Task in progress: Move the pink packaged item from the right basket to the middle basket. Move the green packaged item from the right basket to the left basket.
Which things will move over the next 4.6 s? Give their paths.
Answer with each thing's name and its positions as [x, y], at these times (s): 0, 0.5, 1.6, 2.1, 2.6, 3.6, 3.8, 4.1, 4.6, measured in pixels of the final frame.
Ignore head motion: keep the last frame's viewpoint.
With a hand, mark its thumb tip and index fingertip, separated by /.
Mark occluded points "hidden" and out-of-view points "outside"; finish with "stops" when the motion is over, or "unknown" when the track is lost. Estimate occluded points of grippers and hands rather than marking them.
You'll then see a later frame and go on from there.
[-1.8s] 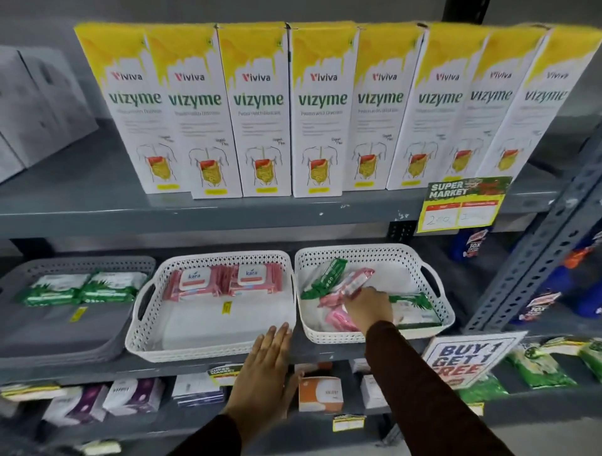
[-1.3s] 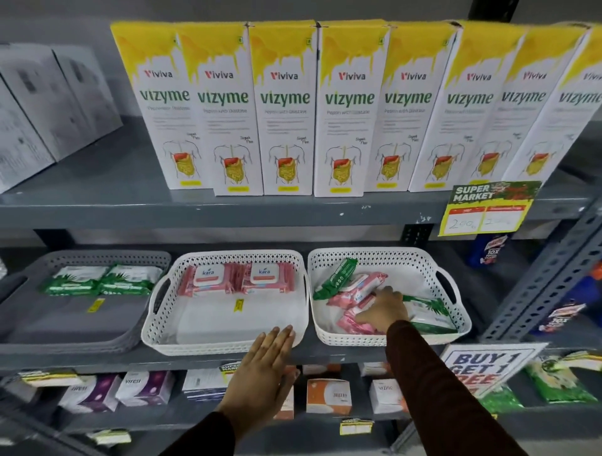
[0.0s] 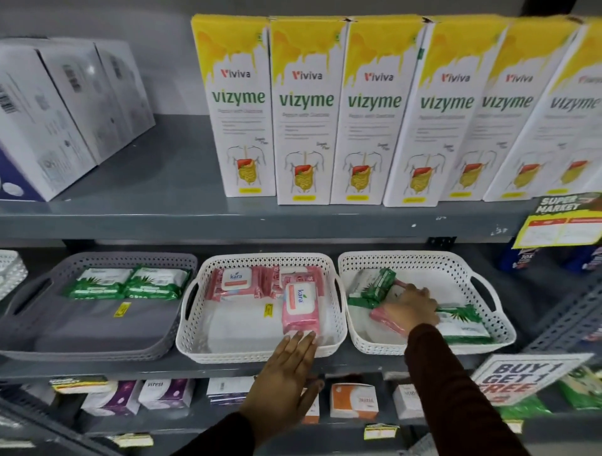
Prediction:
pink Kara wipes pack: [393, 310] [413, 290] [239, 306] stops
green and white wipes pack: [372, 287] [372, 287] [372, 287] [379, 304] [329, 269] [152, 302] stops
green and white wipes pack: [460, 324] [460, 324] [460, 324] [460, 324] [460, 324] [460, 324] [460, 324] [461, 325] [388, 311]
left hand: [321, 379]/[316, 341] [294, 378]/[293, 344] [292, 379]/[288, 343] [323, 377]/[315, 343] [209, 381]/[205, 347] [155, 372]/[150, 339] [193, 375]/[183, 338] [272, 369]/[257, 346] [315, 365]/[306, 339]
right hand: [378, 306]/[401, 295] [393, 303]/[419, 294] [358, 286]/[353, 282] [367, 319]/[379, 306] [315, 291]/[334, 273] [170, 296]/[173, 283] [274, 295]/[273, 285] [413, 313]/[430, 312] [376, 327]/[400, 299]

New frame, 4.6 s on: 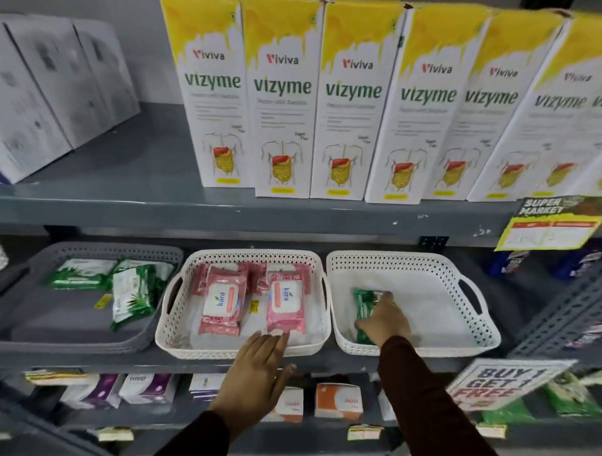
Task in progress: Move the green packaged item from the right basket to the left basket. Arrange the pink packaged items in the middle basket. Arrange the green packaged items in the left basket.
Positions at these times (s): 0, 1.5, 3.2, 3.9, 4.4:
pink Kara wipes pack: [285, 302] [285, 302] [271, 306] [258, 307] [258, 307]
pink Kara wipes pack: [223, 302] [211, 295] [225, 310] [213, 310] [213, 310]
green and white wipes pack: [134, 294] [134, 294] [134, 294] [133, 297] [127, 322]
green and white wipes pack: [373, 312] [81, 296] [81, 296] [93, 293] [74, 318]
left hand: [291, 365]/[284, 338] [52, 337]/[24, 367] [215, 309]/[228, 295] [76, 278]/[31, 290] [42, 296]/[23, 289]
right hand: [358, 328]/[383, 300] [174, 304]/[173, 295] [281, 316]/[270, 296] [108, 301]/[114, 279] [123, 319]/[122, 309]

